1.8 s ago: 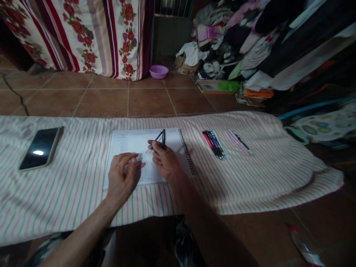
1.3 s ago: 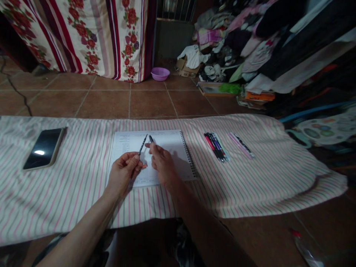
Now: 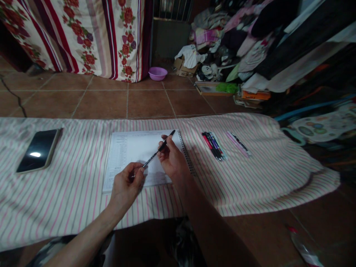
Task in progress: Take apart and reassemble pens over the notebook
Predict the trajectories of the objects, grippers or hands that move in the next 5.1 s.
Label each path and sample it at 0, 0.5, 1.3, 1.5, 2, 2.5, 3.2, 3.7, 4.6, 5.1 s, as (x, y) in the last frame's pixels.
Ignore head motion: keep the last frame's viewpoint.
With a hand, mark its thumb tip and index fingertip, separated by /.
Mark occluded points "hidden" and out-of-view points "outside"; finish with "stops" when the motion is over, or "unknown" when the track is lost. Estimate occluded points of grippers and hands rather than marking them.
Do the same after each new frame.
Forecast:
black pen barrel: (167, 140) (164, 140) (157, 143) (156, 143) (150, 145) (151, 146) (147, 148) (145, 150) (140, 151) (139, 151)
thin pen ink refill: (150, 160) (149, 158) (145, 158) (145, 159) (140, 160) hidden hidden hidden hidden hidden
left hand: (146, 169)/(145, 169) (145, 166)/(144, 168) (146, 164)/(143, 165) (145, 164)/(143, 165) (142, 161)/(137, 162) (142, 163)/(143, 156) (144, 165)/(143, 165) (148, 170)/(147, 173) (144, 168)/(137, 172) unknown
right hand: (169, 135)/(165, 137) (164, 136)/(159, 137) (155, 141)/(152, 141) (153, 143)/(151, 141) (141, 153)/(141, 152) (146, 147)/(146, 151) (143, 153)/(142, 156) (143, 157)/(137, 155) (141, 155)/(135, 153) (140, 153)/(143, 144)

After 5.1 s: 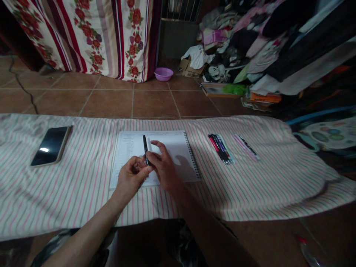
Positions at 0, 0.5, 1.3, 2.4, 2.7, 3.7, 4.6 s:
black pen barrel: (146, 151) (142, 151) (132, 159) (158, 159) (156, 157) (163, 150) (158, 151)
right hand: (147, 152)/(150, 144) (144, 164)/(138, 148) (132, 179)/(126, 154) (159, 185)/(157, 163) (157, 179)/(155, 158) (161, 165)/(159, 154) (156, 167)/(153, 158)

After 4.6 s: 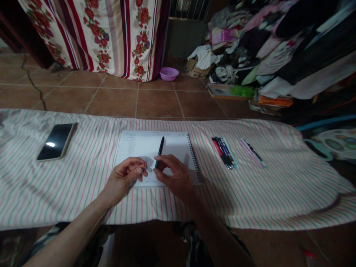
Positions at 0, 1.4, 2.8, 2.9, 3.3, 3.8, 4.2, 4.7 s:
black pen barrel: (160, 152) (163, 152) (164, 149) stops
left hand: (143, 168)/(144, 164) (145, 166)/(149, 174) (141, 169)/(143, 167) (141, 170)/(143, 167) (143, 170)/(144, 167) (145, 165)/(145, 161) (148, 167)/(148, 164) (149, 166)/(150, 164)

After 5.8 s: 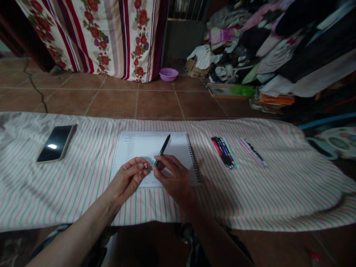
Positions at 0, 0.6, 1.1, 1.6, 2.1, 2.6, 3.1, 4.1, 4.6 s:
black pen barrel: (162, 150) (162, 150) (161, 151) (148, 162) (133, 178) (133, 180) (132, 179) (130, 182) (130, 180)
small orange pen tip section: (146, 167) (146, 167) (145, 170) (134, 172) (122, 175) (122, 175) (122, 173) (119, 170) (119, 169)
left hand: (146, 165)/(145, 162) (146, 166)/(146, 164) (148, 165)/(146, 170) (143, 161)/(143, 164) (135, 158)/(138, 162) (136, 159)/(139, 163) (134, 158)/(137, 162) (132, 158)/(131, 161) (133, 158)/(130, 162)
right hand: (157, 166)/(155, 160) (155, 166)/(153, 160) (156, 166)/(153, 160) (143, 181)/(139, 174) (132, 199)/(127, 195) (131, 202)/(127, 194) (131, 200)/(126, 195) (131, 204)/(125, 197) (130, 206)/(124, 194)

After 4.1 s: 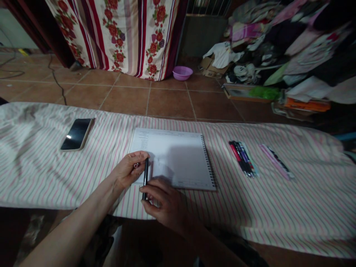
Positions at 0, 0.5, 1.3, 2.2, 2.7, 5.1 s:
black pen barrel: (146, 178) (145, 177) (151, 173) (150, 172) (164, 176) (139, 178)
small orange pen tip section: (136, 165) (136, 164) (142, 165) (143, 170) (138, 174) (133, 198)
left hand: (149, 155)/(147, 158) (149, 155)/(146, 159) (157, 156)/(154, 161) (156, 159)/(153, 164) (143, 161)/(149, 167) (138, 179)/(141, 180)
right hand: (146, 200)/(140, 193) (145, 202)/(139, 190) (148, 187)/(150, 176) (148, 185)/(150, 177) (164, 187)/(163, 181) unknown

